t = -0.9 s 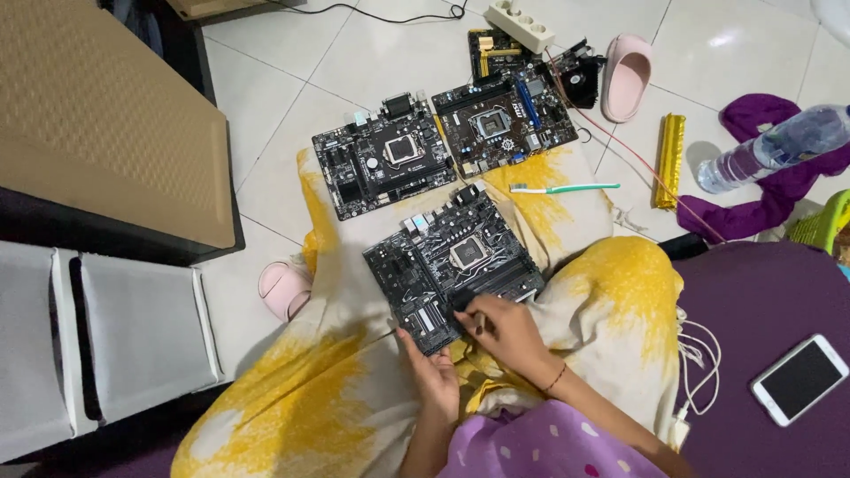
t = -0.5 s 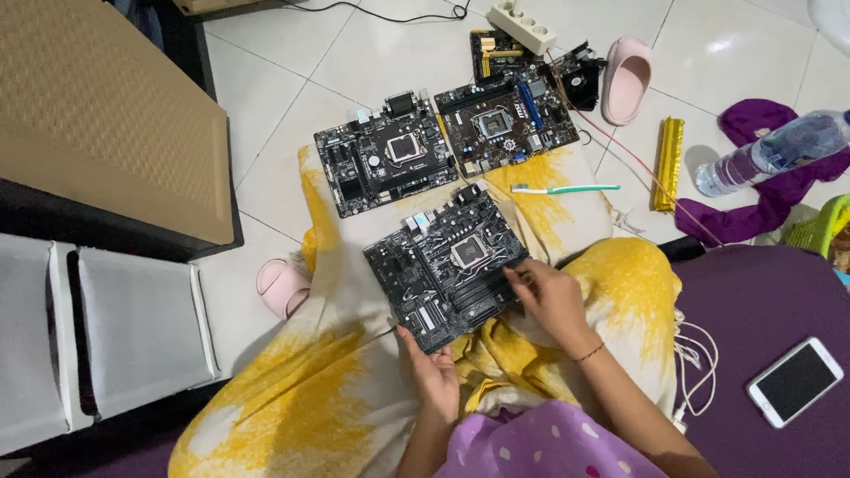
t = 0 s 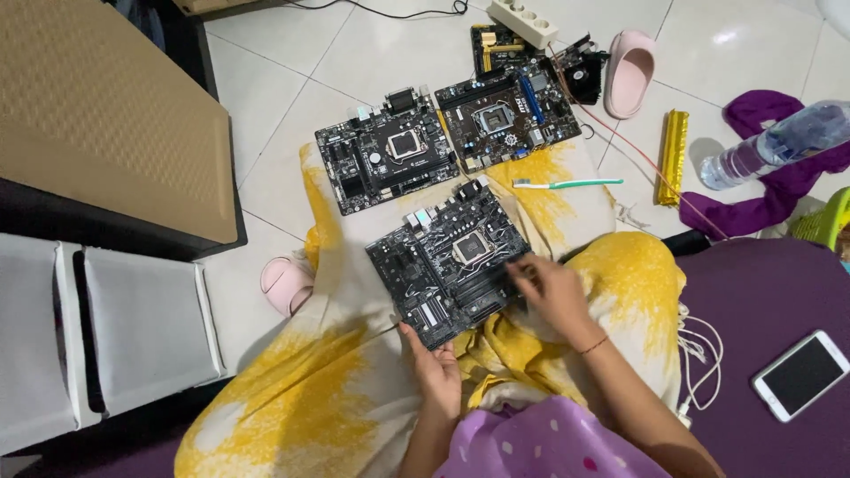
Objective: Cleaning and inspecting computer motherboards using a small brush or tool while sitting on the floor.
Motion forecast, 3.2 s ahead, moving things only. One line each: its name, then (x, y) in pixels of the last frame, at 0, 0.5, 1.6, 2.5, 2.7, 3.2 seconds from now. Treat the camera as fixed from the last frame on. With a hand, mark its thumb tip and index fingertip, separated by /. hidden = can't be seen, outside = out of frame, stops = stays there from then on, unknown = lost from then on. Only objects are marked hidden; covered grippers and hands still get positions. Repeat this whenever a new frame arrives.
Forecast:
small thin cleaning tool: (526, 271) (486, 298) (476, 315) (508, 284) (537, 257) (480, 310)
right hand: (507, 272)/(508, 277) (474, 296)/(475, 303) (466, 305)/(469, 315) (490, 285)/(490, 291) (517, 264)/(525, 269) (463, 308)/(465, 317)

